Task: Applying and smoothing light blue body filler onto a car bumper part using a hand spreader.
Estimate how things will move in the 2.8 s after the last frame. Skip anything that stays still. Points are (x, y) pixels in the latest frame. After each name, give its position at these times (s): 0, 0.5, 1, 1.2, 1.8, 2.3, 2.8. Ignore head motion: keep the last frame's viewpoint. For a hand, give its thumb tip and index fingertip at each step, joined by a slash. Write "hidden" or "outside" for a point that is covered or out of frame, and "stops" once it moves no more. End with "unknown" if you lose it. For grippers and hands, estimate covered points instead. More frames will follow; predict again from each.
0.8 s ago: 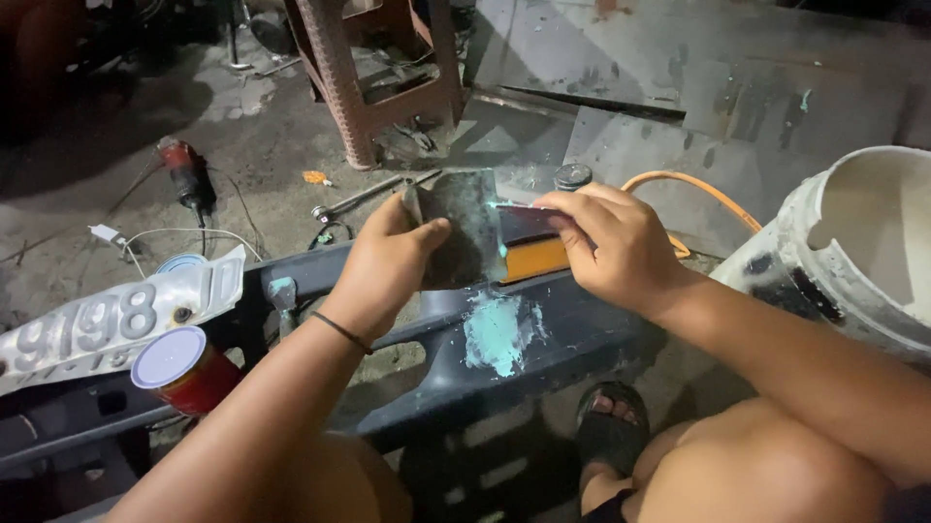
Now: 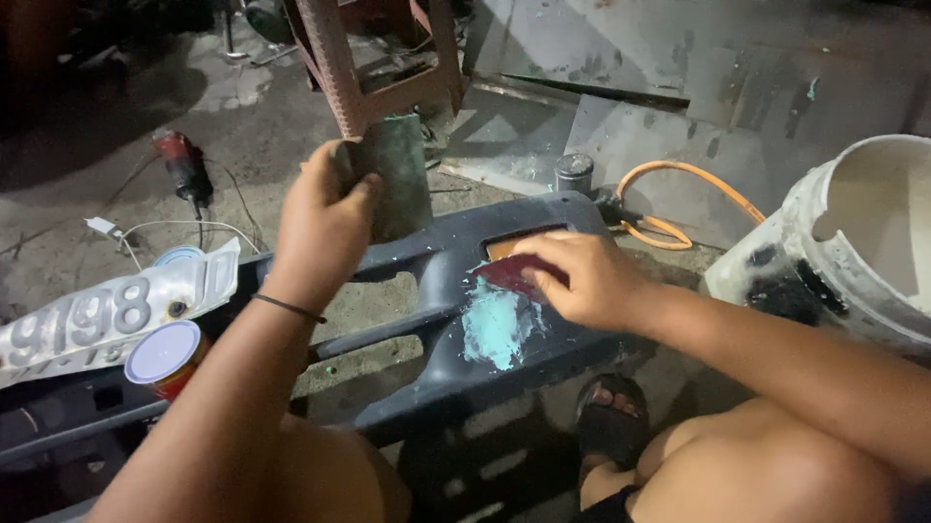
red plastic spreader: (516, 272) (523, 294) (531, 291) (523, 284) (513, 317) (531, 342) (521, 317)
left hand: (374, 175)/(364, 145) (380, 173)/(372, 135) (371, 177)/(362, 138) (377, 179)/(367, 140) (379, 182)/(387, 158) stops
right hand: (530, 266)/(510, 254) (513, 322)/(497, 312) (526, 307)/(509, 299) (515, 298)/(510, 300) (524, 331)/(499, 320) (544, 374)/(514, 354) (526, 347)/(492, 332)

